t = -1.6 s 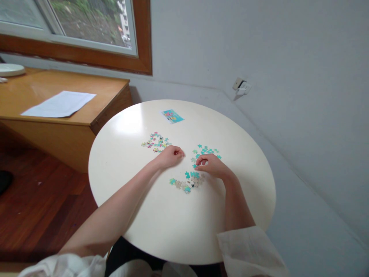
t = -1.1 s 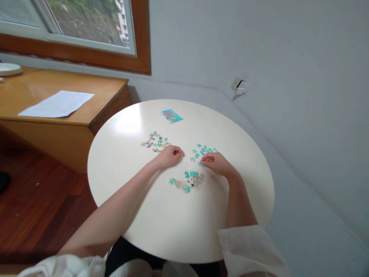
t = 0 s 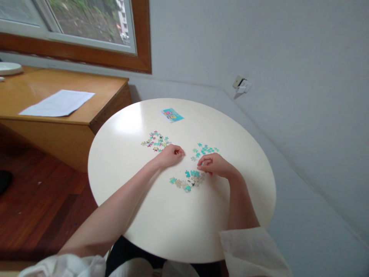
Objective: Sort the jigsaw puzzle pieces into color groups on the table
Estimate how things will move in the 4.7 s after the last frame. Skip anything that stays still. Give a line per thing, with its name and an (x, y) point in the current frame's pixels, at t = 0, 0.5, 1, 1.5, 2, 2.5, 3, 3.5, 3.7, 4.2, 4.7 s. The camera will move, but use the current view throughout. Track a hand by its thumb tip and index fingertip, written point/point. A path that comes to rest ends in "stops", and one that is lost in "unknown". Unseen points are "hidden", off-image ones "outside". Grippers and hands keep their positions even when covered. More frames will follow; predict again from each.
teal puzzle piece: (197, 174) (197, 174) (196, 176) (197, 177) (195, 174) (209, 149) hidden hidden hidden hidden hidden
turquoise puzzle piece: hidden hidden hidden hidden hidden (193, 175) (193, 175) (193, 175) (193, 175) (192, 174) (195, 158)
right hand: (197, 169)/(199, 168) (198, 176)/(198, 173) (197, 180)/(199, 176) (198, 182)/(200, 175) (195, 176)/(199, 173) (205, 148)/(209, 149) (203, 156)/(202, 157) (199, 158)/(200, 158) (193, 169)/(193, 167) (194, 176)/(192, 174) (193, 159)/(196, 160)

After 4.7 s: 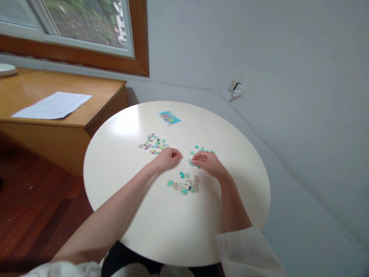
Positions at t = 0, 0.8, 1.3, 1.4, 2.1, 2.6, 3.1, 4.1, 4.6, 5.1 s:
turquoise puzzle piece: (192, 160) (196, 148) (193, 147) stops
pale green puzzle piece: hidden hidden hidden hidden (187, 176) (187, 176) (187, 176) (210, 166) (209, 167) hidden
left hand: (179, 158)/(181, 160) (178, 158)/(182, 161) (178, 158)/(182, 161) (177, 158)/(182, 161) (177, 157)/(182, 161) (178, 158)/(181, 161) (178, 158)/(181, 161) (182, 182)/(184, 175) (179, 181)/(184, 177) (180, 179)/(182, 176)
right hand: (190, 162)/(193, 162) (197, 151)/(195, 149) (196, 152)/(191, 146) (195, 153)/(191, 147) (187, 163)/(186, 164) (187, 177)/(187, 175) (189, 177)/(187, 175) (211, 164)/(209, 165) (208, 166)/(208, 166) (196, 164)/(196, 164)

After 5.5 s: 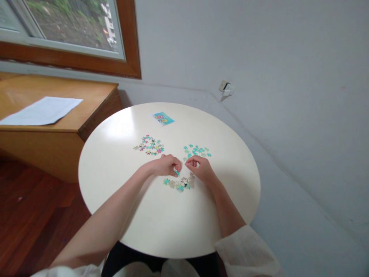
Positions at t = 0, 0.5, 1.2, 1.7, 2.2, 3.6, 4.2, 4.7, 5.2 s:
bright teal puzzle piece: (177, 172) (181, 169) (207, 156) (207, 159) (207, 160) (205, 159) hidden hidden (206, 160)
left hand: (176, 177)/(177, 174) (180, 170)/(180, 170) (183, 158)/(178, 158) (182, 158)/(177, 158) (183, 160)/(178, 160) (182, 159)/(179, 160) (181, 159)/(178, 160) (182, 158)/(179, 159) (179, 152)/(178, 153)
right hand: (187, 164)/(186, 165) (183, 168)/(182, 170) (208, 153)/(207, 160) (207, 157)/(206, 161) (208, 156)/(208, 157) (206, 155)/(207, 158) (204, 155)/(205, 158) (201, 155)/(202, 157) (184, 183)/(185, 181)

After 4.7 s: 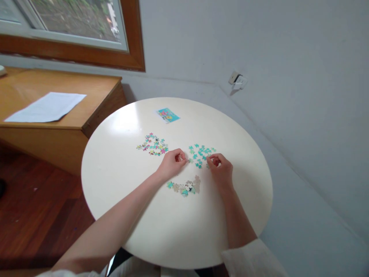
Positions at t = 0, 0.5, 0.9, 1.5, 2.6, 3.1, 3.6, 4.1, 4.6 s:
teal puzzle piece: hidden hidden (191, 185) (193, 182) (214, 172) (210, 175) hidden hidden hidden
left hand: (187, 161)/(184, 161) (184, 154)/(183, 156) (180, 184)/(181, 190) (193, 185)/(190, 188) (179, 181)/(181, 184) (176, 182)/(180, 185) (174, 182)/(179, 185) (176, 181)/(179, 185) (177, 180)/(180, 183)
right hand: (208, 158)/(209, 159) (189, 187)/(190, 186) (192, 187)/(193, 189) (197, 185)/(193, 188) (216, 172)/(213, 177) (213, 175)/(213, 181) (209, 175)/(207, 177) (194, 185)/(190, 180) (202, 177)/(199, 181)

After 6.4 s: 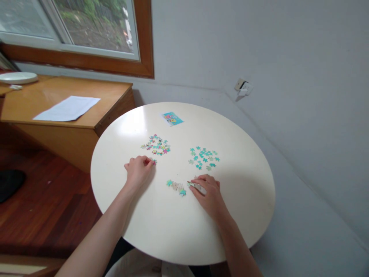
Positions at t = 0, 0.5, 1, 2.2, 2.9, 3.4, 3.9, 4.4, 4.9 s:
black and green puzzle piece: (191, 185) (190, 185) (190, 185) (180, 179) (148, 157) (146, 159) stops
left hand: (153, 160)/(152, 166) (152, 159)/(147, 162) (157, 161)/(156, 164) (177, 174)/(177, 182) (148, 153)/(146, 159) (145, 155)/(144, 161) (144, 156)/(143, 161) (141, 157)/(141, 161) (141, 154)/(140, 159)

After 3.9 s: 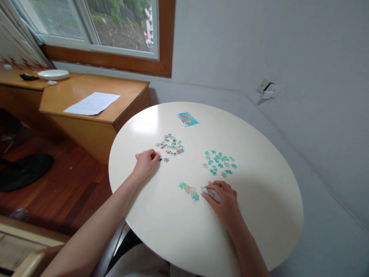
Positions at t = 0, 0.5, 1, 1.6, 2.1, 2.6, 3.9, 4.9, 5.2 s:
pale green puzzle piece: hidden hidden (211, 187) (213, 185) (239, 187) (234, 190) (235, 192) stops
left hand: (158, 155)/(157, 160) (155, 155)/(155, 159) (156, 153)/(154, 157) (174, 166)/(171, 170) (172, 166)/(171, 169) (172, 165)/(170, 169) (171, 165)/(169, 169) (192, 196)/(192, 189) (192, 198)/(196, 189)
right hand: (204, 190)/(205, 189) (204, 191)/(205, 189) (208, 189)/(209, 191) (215, 188)/(211, 181) (239, 186)/(234, 181) (235, 187)/(233, 186) (194, 199)/(195, 192) (196, 196)/(195, 191) (196, 196)/(195, 186)

